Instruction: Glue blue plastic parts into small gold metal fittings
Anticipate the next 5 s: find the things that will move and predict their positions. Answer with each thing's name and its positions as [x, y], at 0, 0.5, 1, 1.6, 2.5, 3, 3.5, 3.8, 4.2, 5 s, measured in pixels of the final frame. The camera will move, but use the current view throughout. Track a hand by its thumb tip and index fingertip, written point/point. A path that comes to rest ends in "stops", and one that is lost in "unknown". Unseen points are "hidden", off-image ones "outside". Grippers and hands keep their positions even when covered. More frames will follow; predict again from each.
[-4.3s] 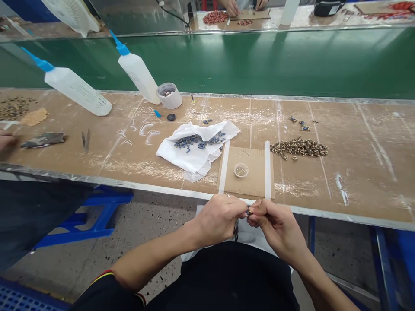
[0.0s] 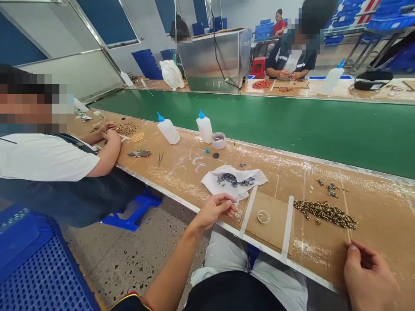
thin wooden glue stick: [350, 236] [349, 237] [346, 233] [267, 213] [274, 219] [269, 226] [267, 226] [267, 226] [275, 219] hidden
left hand: [234, 202]/[236, 203] [238, 205]/[239, 205] [237, 211]/[235, 210] [252, 227]/[248, 225] [264, 232]/[263, 232] [264, 232]/[262, 232] [264, 232]/[262, 232] [264, 232]/[262, 232] [264, 232]/[262, 231] [261, 226]/[262, 226]
right hand: [352, 248]/[353, 244] [352, 247]/[353, 243] [342, 239]/[345, 234] [270, 217]/[268, 217] [282, 219]/[279, 218] [277, 226]/[275, 224] [273, 227]/[271, 225] [272, 228]/[270, 225] [282, 222]/[279, 219] [328, 223]/[322, 218]

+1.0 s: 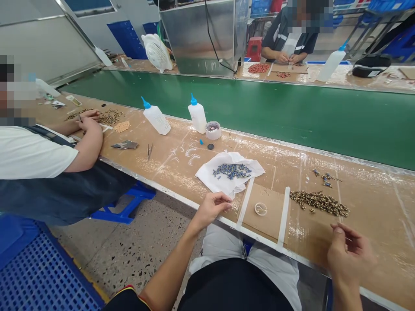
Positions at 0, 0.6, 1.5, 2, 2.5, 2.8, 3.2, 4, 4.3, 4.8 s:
thin wooden glue stick: [338, 222] [264, 206] [271, 212] [266, 219] [263, 219] [263, 218] [271, 212] hidden hidden hidden
small blue plastic part: hidden hidden [258, 221] [259, 221] [259, 221] [259, 221] [258, 221] [257, 217] [258, 221] [270, 219]
left hand: [234, 206]/[232, 204] [249, 222]/[245, 219] [260, 224]/[259, 224] [261, 225]/[259, 225] [260, 224]/[259, 224] [260, 224]/[259, 225] [261, 225]/[259, 223] [258, 219]/[259, 218] [258, 223]/[259, 223] [268, 222]/[274, 223]
right hand: [335, 228]/[336, 222] [267, 210]/[264, 209] [279, 212]/[275, 211] [273, 218]/[271, 217] [269, 219]/[267, 217] [269, 220]/[267, 218] [279, 214]/[276, 211] [323, 213]/[317, 208] [315, 210]/[312, 212] [293, 227]/[290, 221]

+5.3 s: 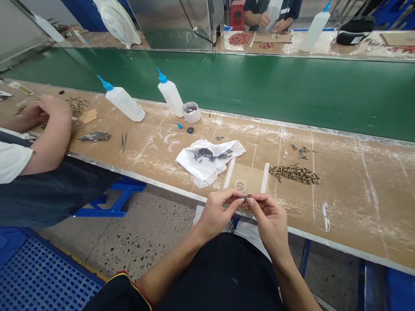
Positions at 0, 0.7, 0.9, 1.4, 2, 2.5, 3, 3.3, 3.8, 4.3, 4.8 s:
small blue plastic part: [244, 198] [249, 202] [252, 206] [252, 211] [251, 203] [252, 206] [253, 211] [255, 218] [256, 219] [256, 212] [257, 212]
small gold metal fitting: [248, 197] [253, 201] [255, 205] [255, 209] [255, 203] [256, 207] [257, 211] [259, 217] [259, 218] [259, 212] [261, 213]
left hand: [244, 201]/[247, 199] [244, 197]/[245, 205] [245, 200]/[248, 209] [247, 205]/[247, 215] [249, 206]/[246, 206] [248, 207]/[244, 215] [251, 211]/[247, 218] [250, 213]/[245, 224] [248, 214]/[246, 227] [259, 207]/[250, 225] [254, 214]/[251, 222]
right hand: [250, 200]/[248, 199] [253, 204]/[256, 209] [257, 207]/[261, 215] [255, 211]/[258, 219] [259, 206]/[257, 211] [258, 211]/[256, 209] [258, 216]/[257, 213] [260, 221]/[262, 227] [259, 219]/[263, 231] [262, 215]/[258, 210] [263, 215]/[264, 217]

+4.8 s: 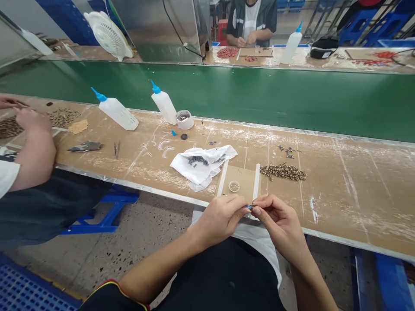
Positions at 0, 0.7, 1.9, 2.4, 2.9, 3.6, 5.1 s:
small blue plastic part: hidden hidden hidden hidden [200, 168] [217, 190] [232, 197]

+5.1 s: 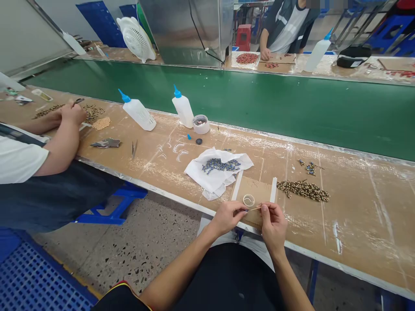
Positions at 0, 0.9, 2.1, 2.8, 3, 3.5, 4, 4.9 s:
small blue plastic part: [247, 210] [248, 209] [245, 210] [247, 211] [247, 211] [249, 215] [251, 221] [267, 223]
small gold metal fitting: hidden hidden hidden [257, 209] [253, 210] [254, 215] [255, 221] [270, 222]
left hand: [246, 213]/[251, 212] [247, 212]/[251, 211] [246, 211]/[246, 212] [246, 213]/[250, 212] [247, 213]/[251, 214] [245, 212]/[248, 219] [247, 218]/[249, 226] [267, 226]/[265, 235]
right hand: [263, 207]/[261, 207] [259, 209]/[256, 208] [288, 193]/[288, 195] [259, 212]/[258, 213] [255, 213]/[254, 213] [255, 218]/[256, 224] [257, 223]/[261, 232] [272, 227]/[271, 226]

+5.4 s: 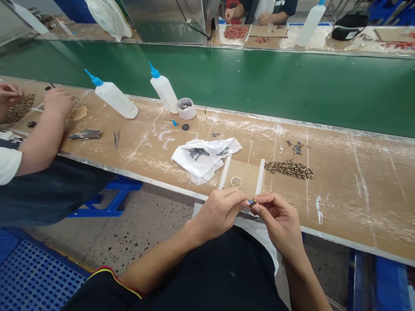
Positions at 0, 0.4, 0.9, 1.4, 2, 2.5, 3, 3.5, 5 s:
small blue plastic part: [250, 202] [249, 204] [253, 212] [246, 203] [248, 202] [247, 204] [242, 210] [279, 175] hidden
small gold metal fitting: [254, 202] [252, 205] [257, 210] [251, 204] [253, 202] [251, 202] [245, 208] [283, 175] hidden
left hand: [247, 203]/[248, 208] [246, 202]/[244, 214] [246, 207]/[246, 219] [246, 202]/[237, 216] [248, 206]/[248, 207] [245, 204]/[242, 218] [239, 211]/[233, 224] [216, 172]/[219, 174] [217, 182]/[219, 183]
right hand: [254, 206]/[255, 203] [254, 208]/[256, 212] [255, 213]/[266, 224] [254, 207]/[250, 201] [255, 205]/[253, 205] [253, 206]/[253, 209] [246, 211]/[251, 221] [282, 178]/[282, 179] [256, 189]/[255, 184]

